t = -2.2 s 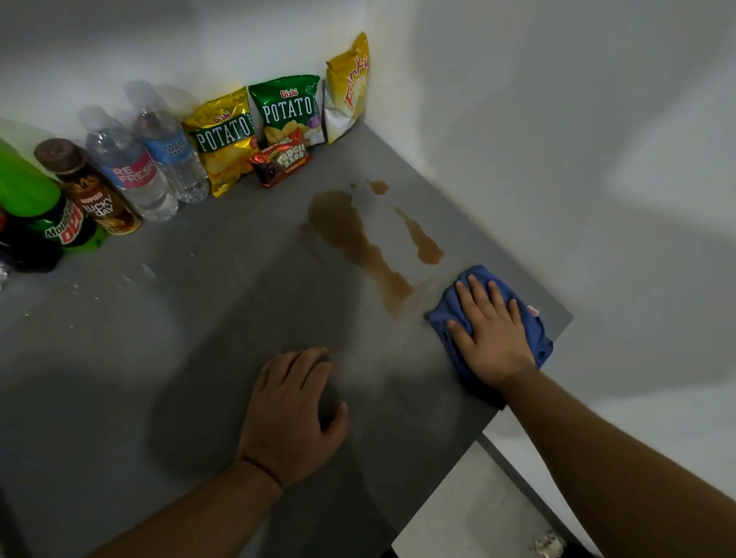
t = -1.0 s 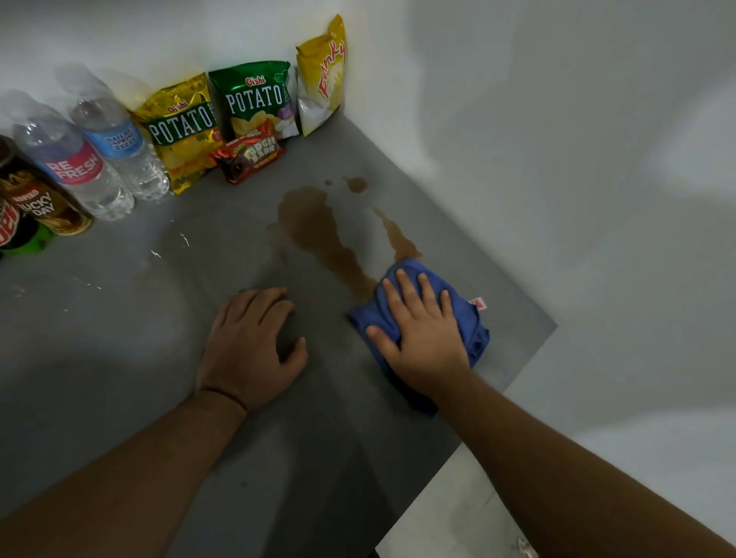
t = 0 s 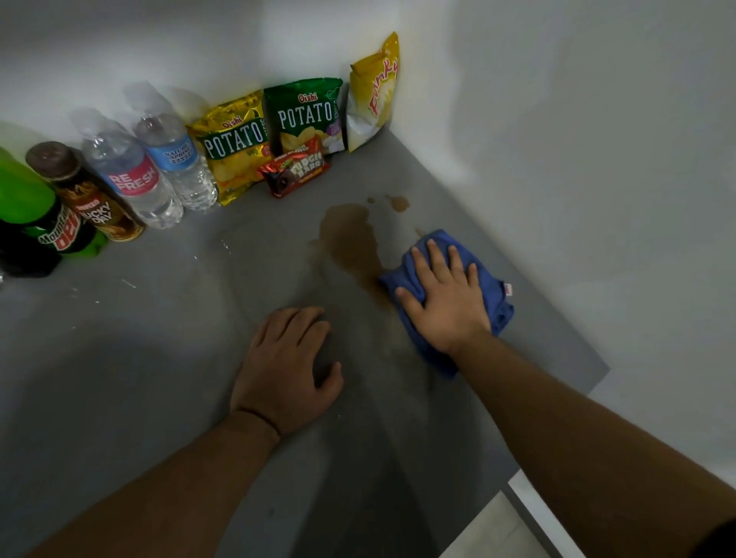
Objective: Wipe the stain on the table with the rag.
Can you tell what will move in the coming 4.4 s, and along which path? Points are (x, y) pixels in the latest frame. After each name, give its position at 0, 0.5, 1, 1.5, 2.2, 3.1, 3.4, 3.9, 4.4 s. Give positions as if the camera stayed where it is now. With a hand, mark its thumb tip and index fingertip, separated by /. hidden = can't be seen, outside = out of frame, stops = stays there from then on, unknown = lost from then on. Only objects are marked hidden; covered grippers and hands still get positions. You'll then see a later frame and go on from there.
blue cloth rag: (447, 297) (442, 274) (430, 261) (422, 245) (373, 227) (360, 241) (382, 274) (407, 313) (363, 403)
left hand: (332, 364)/(320, 331) (333, 365)/(321, 333) (334, 366)/(323, 331) (335, 370)/(325, 332) (336, 371)/(325, 330) (335, 372)/(325, 334) (318, 364)/(315, 343) (304, 358)/(301, 349) (254, 390)/(263, 374)
right hand: (402, 287)/(416, 249) (399, 266)/(408, 231) (388, 255)/(394, 221) (380, 239)/(384, 207) (335, 223)/(332, 194) (320, 241)/(315, 211) (351, 283)/(337, 254) (376, 323)/(361, 288) (315, 408)/(307, 360)

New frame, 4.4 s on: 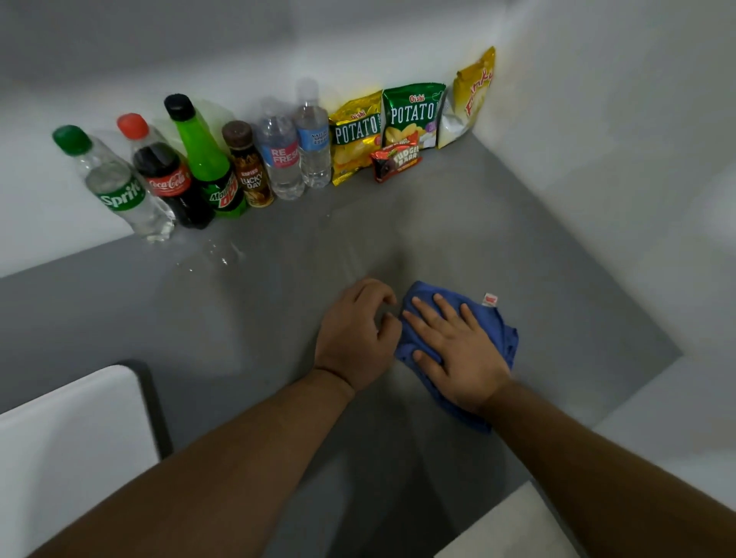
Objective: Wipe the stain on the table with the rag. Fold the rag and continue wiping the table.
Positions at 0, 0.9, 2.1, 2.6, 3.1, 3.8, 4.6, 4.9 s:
blue cloth rag: (458, 349) (400, 525) (372, 430) (361, 519) (354, 499) (347, 468) (294, 464) (357, 373)
left hand: (384, 316)/(387, 308) (326, 482)/(339, 457) (306, 484)/(315, 471) outside/(295, 553) (281, 455)/(288, 426) (204, 466)/(202, 440) (184, 425)/(184, 396) (175, 402)/(174, 376)
right hand: (416, 349)/(408, 311) (375, 515)/(338, 481) (442, 484)/(427, 469) outside (378, 490)/(350, 469) (319, 471)/(313, 417) (284, 489)/(271, 439) (345, 358)/(345, 319)

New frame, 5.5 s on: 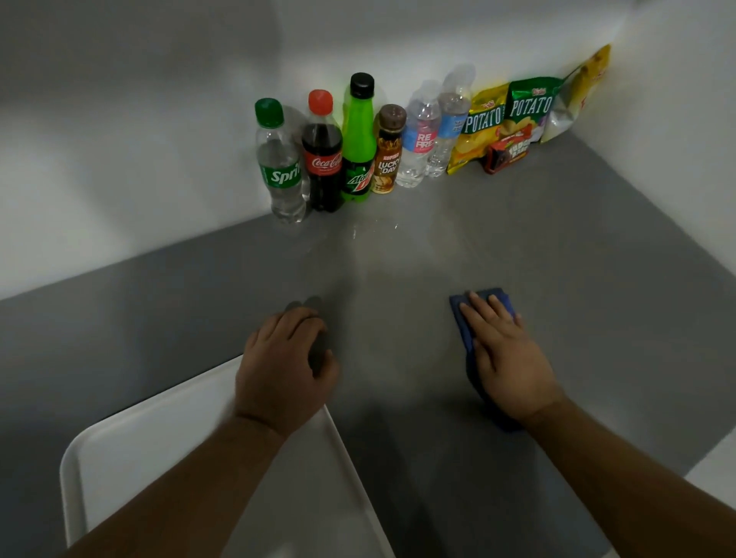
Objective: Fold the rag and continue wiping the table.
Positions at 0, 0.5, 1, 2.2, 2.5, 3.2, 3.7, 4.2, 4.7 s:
blue cloth rag: (488, 349) (403, 321) (368, 323) (379, 261) (368, 279) (425, 243) (503, 218) (553, 202) (570, 193)
left hand: (323, 356)/(319, 336) (310, 345)/(313, 332) (297, 330)/(288, 307) (276, 324)/(273, 297) (275, 327)/(274, 300) (301, 323)/(284, 299) (417, 316)/(416, 286) (469, 273)/(463, 255) (467, 273)/(465, 249)
right hand: (479, 342)/(465, 304) (399, 327)/(377, 291) (358, 321)/(333, 286) (369, 247)/(355, 219) (351, 291)/(343, 260) (417, 232)/(404, 204) (498, 206)/(486, 180) (550, 188)/(535, 168) (564, 181)/(554, 159)

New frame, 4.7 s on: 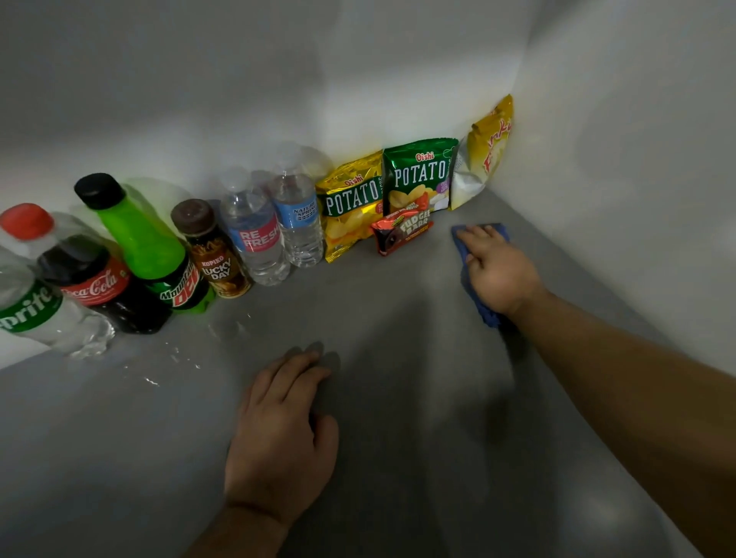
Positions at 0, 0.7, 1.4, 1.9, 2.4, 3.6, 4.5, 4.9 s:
blue cloth rag: (484, 272) (436, 350) (422, 423) (546, 525) outside (652, 498) (525, 306) (318, 460)
left hand: (318, 419)/(326, 375) (301, 410)/(317, 373) (299, 402)/(314, 374) (372, 541)/(380, 493) (469, 533)/(472, 495) (405, 555)/(407, 501) outside/(254, 528) outside
right hand: (474, 258)/(461, 230) (420, 338)/(407, 300) (405, 415)/(386, 364) (536, 504)/(519, 442) outside (625, 485)/(604, 421) (504, 290)/(502, 262) (290, 470)/(273, 417)

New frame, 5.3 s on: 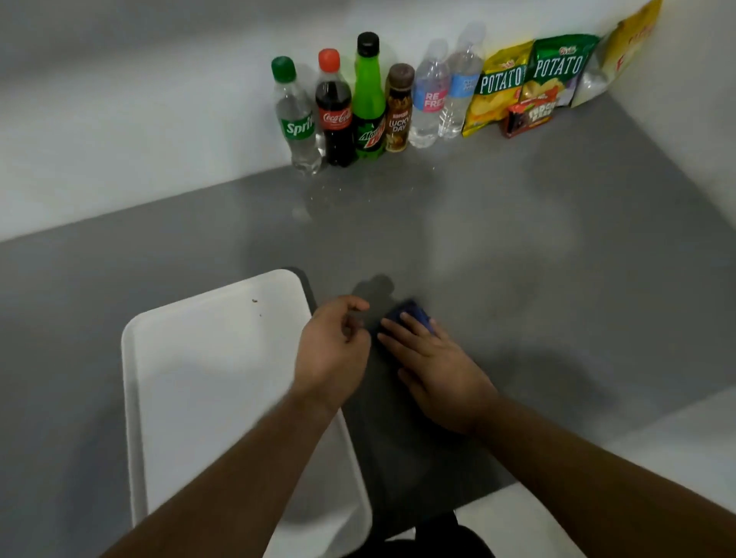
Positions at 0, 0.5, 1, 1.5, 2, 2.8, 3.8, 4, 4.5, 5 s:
blue cloth rag: (416, 343) (446, 390) (465, 378) (513, 344) (478, 380) (437, 415) (304, 217) (339, 210) (441, 189) (522, 179)
left hand: (354, 330)/(366, 305) (410, 330)/(403, 334) (470, 330)/(464, 305) (427, 364)/(458, 350) (415, 352)/(419, 332) (309, 358)/(310, 340) (290, 284)/(295, 261) (308, 274)/(312, 245) (375, 249)/(382, 227) (461, 233)/(468, 211)
right hand: (401, 369)/(379, 333) (431, 329)/(410, 305) (477, 321)/(469, 328) (602, 354)/(580, 358) (538, 359)/(531, 348) (432, 456)/(410, 409) (288, 217)/(285, 190) (323, 203)/(320, 176) (432, 179)/(428, 153) (515, 168)/(512, 144)

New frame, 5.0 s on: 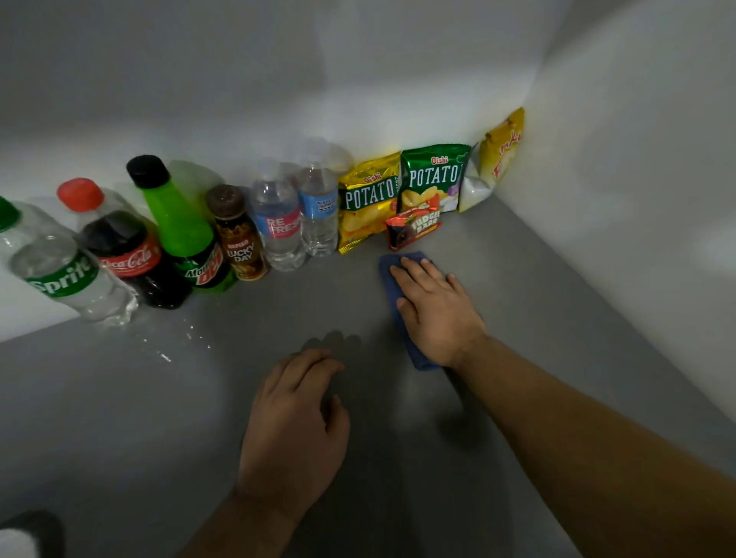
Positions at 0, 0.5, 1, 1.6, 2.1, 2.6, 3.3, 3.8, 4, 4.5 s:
blue cloth rag: (413, 307) (497, 258) (591, 335) (705, 492) outside outside outside outside outside (714, 518)
left hand: (329, 408)/(338, 372) (374, 412)/(375, 379) (367, 470)/(355, 429) outside outside outside outside outside outside outside
right hand: (401, 296)/(396, 264) (489, 247)/(485, 224) (584, 330)/(575, 300) (690, 483)/(683, 434) outside outside outside outside/(540, 532) outside (707, 511)/(700, 455)

